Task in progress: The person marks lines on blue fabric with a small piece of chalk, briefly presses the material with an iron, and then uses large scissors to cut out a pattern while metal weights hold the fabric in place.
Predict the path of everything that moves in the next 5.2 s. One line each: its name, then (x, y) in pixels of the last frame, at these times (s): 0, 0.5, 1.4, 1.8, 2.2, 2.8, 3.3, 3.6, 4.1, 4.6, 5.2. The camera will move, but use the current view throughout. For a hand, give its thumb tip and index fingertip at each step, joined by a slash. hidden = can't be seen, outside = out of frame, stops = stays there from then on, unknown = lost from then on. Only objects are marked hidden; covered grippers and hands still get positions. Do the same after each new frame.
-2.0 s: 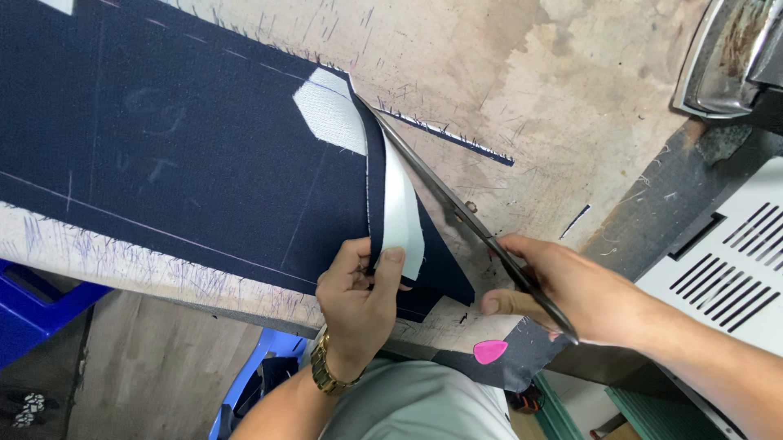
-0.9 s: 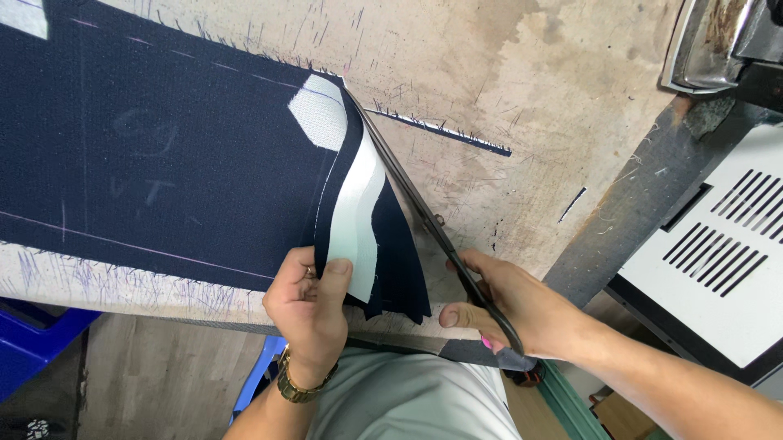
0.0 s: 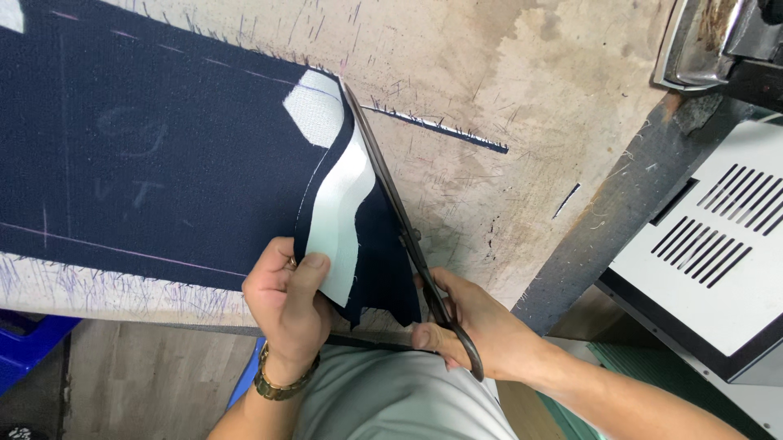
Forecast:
large tailor's scissors: (409, 237) (397, 227) (554, 267) (580, 277) (570, 293) (547, 307) (543, 293) (526, 262) (485, 174) (528, 155) (520, 136)
navy fabric piece with white interfacing: (171, 153) (175, 150) (128, 160) (140, 195) (214, 201) (241, 238) (208, 198) (157, 164) (65, 156) (85, 123) (85, 123)
left hand: (320, 257)/(314, 266) (295, 255)/(281, 266) (351, 240)/(353, 232) (419, 258)/(419, 227) (431, 272)/(451, 254) (398, 288)/(431, 265) (387, 300)/(417, 280) (350, 261)/(377, 247) (191, 233)/(190, 208) (88, 102)/(81, 72) (299, 165)/(303, 154)
right hand: (409, 330)/(406, 302) (377, 309)/(390, 278) (497, 302)/(491, 314) (537, 330)/(536, 321) (546, 338)/(543, 320) (532, 360)/(529, 343) (526, 341)/(523, 334) (511, 321)/(505, 305) (504, 253)/(506, 247) (577, 227)/(555, 171) (594, 211)/(556, 150)

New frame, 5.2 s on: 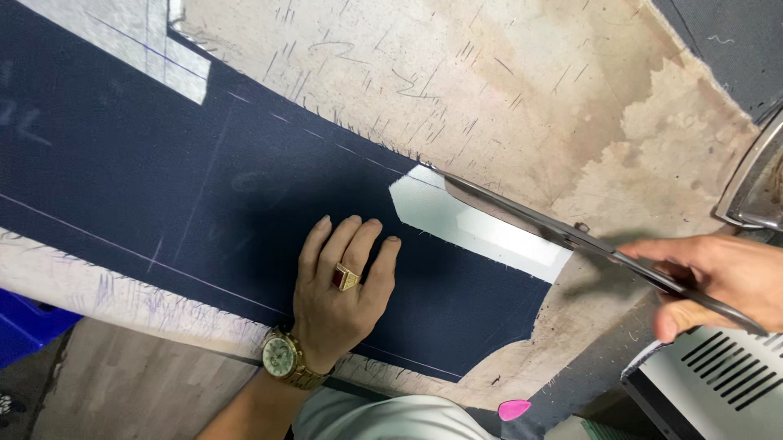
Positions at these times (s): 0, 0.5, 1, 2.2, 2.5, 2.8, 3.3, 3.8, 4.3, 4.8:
large tailor's scissors: (577, 236) (556, 229) (544, 231) (524, 220) (522, 220) (524, 220) (522, 219) (497, 205) (496, 208) (479, 195)
right hand: (646, 328)/(609, 255) (611, 321)/(582, 245) (593, 327)/(569, 254) (569, 320)/(549, 237) (565, 313)/(548, 253) (562, 313)/(549, 259) (571, 318)/(542, 255) (532, 304)/(530, 257) (529, 305)/(535, 270) (512, 297)/(510, 254)

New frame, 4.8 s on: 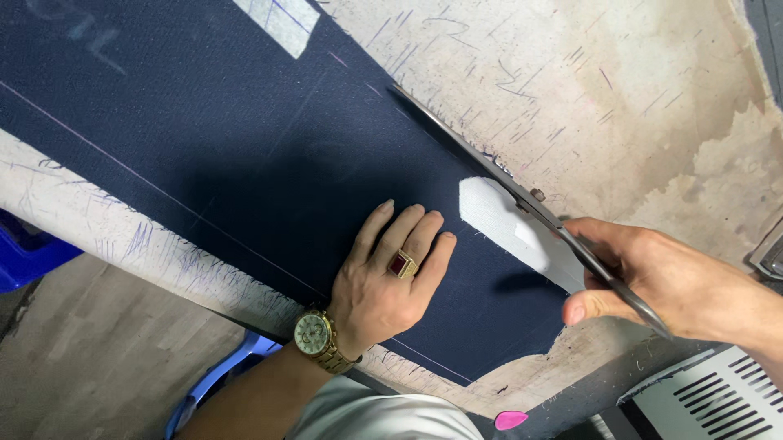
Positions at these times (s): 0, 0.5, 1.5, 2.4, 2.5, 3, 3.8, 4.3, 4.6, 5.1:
large tailor's scissors: (533, 204) (543, 210) (545, 214) (656, 266) (646, 266) (638, 270) (499, 305) (526, 266) (503, 286) (496, 212)
navy fabric piece with white interfacing: (288, 144) (288, 144) (288, 144) (288, 144) (288, 144) (288, 144) (198, 104) (209, 109) (205, 115) (220, 123)
red thread snips: hidden hidden hidden outside outside (670, 46) stops
left hand: (438, 243)/(448, 235) (437, 245)/(446, 235) (437, 244)/(447, 237) (474, 14)/outside outside outside (322, 225)/(340, 207) (478, 226)/(444, 219) (430, 253)/(398, 253) (427, 250)/(399, 251)
right hand: (557, 311)/(553, 268) (559, 315)/(572, 276) (577, 324)/(576, 286) (565, 304)/(611, 298) (562, 302)/(603, 297) (565, 297)/(597, 298) (431, 386)/(469, 331) (498, 356)/(494, 312) (537, 388)/(511, 373) (522, 323)/(510, 251)

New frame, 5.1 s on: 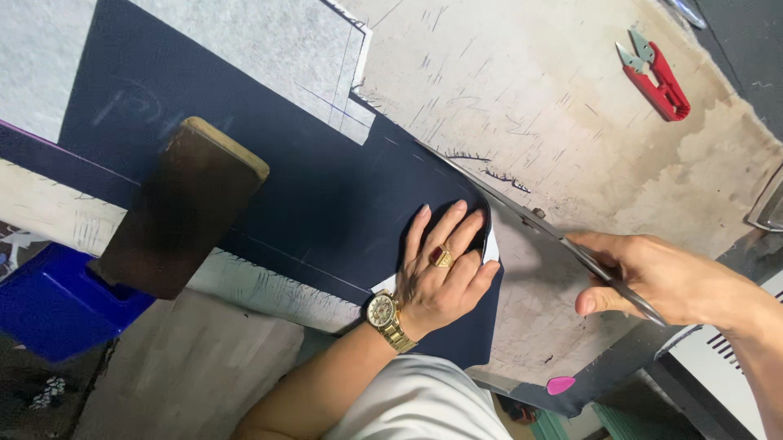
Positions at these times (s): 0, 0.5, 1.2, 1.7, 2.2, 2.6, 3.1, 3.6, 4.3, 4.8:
large tailor's scissors: (535, 219) (531, 215) (531, 214) (531, 215) (514, 199) (511, 198) (511, 198) (501, 188) (492, 184) (498, 194)
right hand: (573, 304)/(550, 247) (560, 301)/(546, 244) (555, 302)/(551, 243) (564, 305)/(554, 255) (544, 293)/(542, 254) (536, 291)/(534, 243) (537, 288)/(545, 255) (533, 281)/(524, 245) (519, 276)/(524, 247) (532, 287)/(521, 249)

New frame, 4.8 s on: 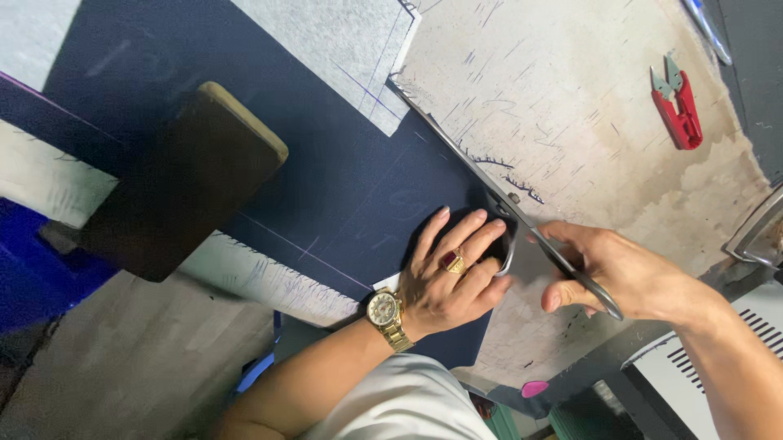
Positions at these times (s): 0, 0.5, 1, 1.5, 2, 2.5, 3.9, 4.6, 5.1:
large tailor's scissors: (509, 203) (564, 265) (546, 273) (509, 293) (477, 243) (431, 206) (322, 227) (314, 207) (321, 198)
navy fabric piece with white interfacing: (338, 186) (338, 186) (338, 186) (285, 144) (273, 163) (236, 127) (208, 53) (187, 32) (183, 26)
brown rectangular metal weight: (186, 182) (207, 159) outside outside stops
left hand: (508, 277)/(489, 270) (242, 220)/(169, 173) outside (351, 250)/(364, 230) (258, 136)/(275, 97) (413, 181)/(394, 138) (312, 103)/(329, 111) (308, 89)/(286, 93) (305, 83)/(277, 86)
right hand: (535, 299)/(524, 259) (513, 307)/(543, 288) (489, 297)/(528, 294) (412, 321)/(450, 311) (397, 266)/(436, 261) (352, 254)/(389, 235) (271, 294)/(268, 286) (247, 268)/(262, 248) (250, 266)/(264, 250)

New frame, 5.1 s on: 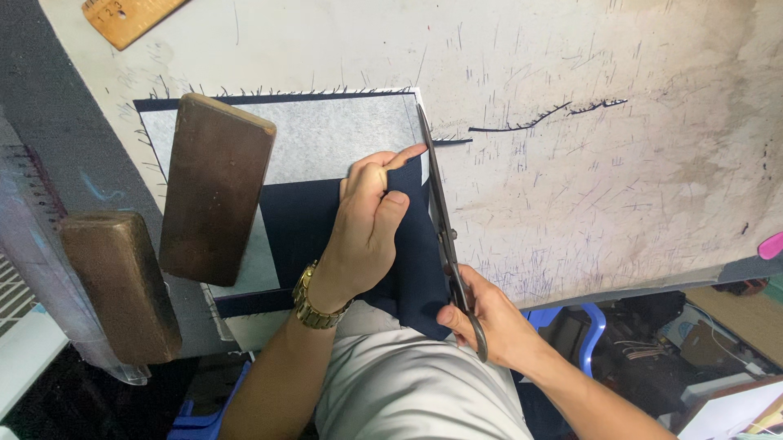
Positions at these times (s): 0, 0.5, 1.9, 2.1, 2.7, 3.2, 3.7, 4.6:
large tailor's scissors: (447, 235) (447, 237) (447, 225) (446, 224) (445, 225) (460, 229) (449, 223) (559, 279)
navy fabric piece with white interfacing: (318, 214) (317, 215) (322, 207) (322, 204) (323, 204) (324, 203) (322, 201) (343, 237)
thin frayed navy fabric trimming: (548, 115) (548, 115) (548, 115) (548, 115) (548, 115) (548, 115) (548, 115) (623, 168)
left hand: (394, 196)/(383, 211) (395, 197)/(388, 210) (394, 196)/(400, 196) (393, 195)/(387, 205) (396, 195)/(395, 202) (399, 190)/(399, 211) (399, 189)/(400, 208) (438, 210)/(432, 183)
right hand: (440, 312)/(436, 289) (445, 317)/(439, 284) (442, 306)/(443, 282) (441, 302)/(444, 281) (448, 302)/(440, 281) (462, 307)/(455, 288) (446, 303)/(446, 282) (561, 322)/(512, 302)

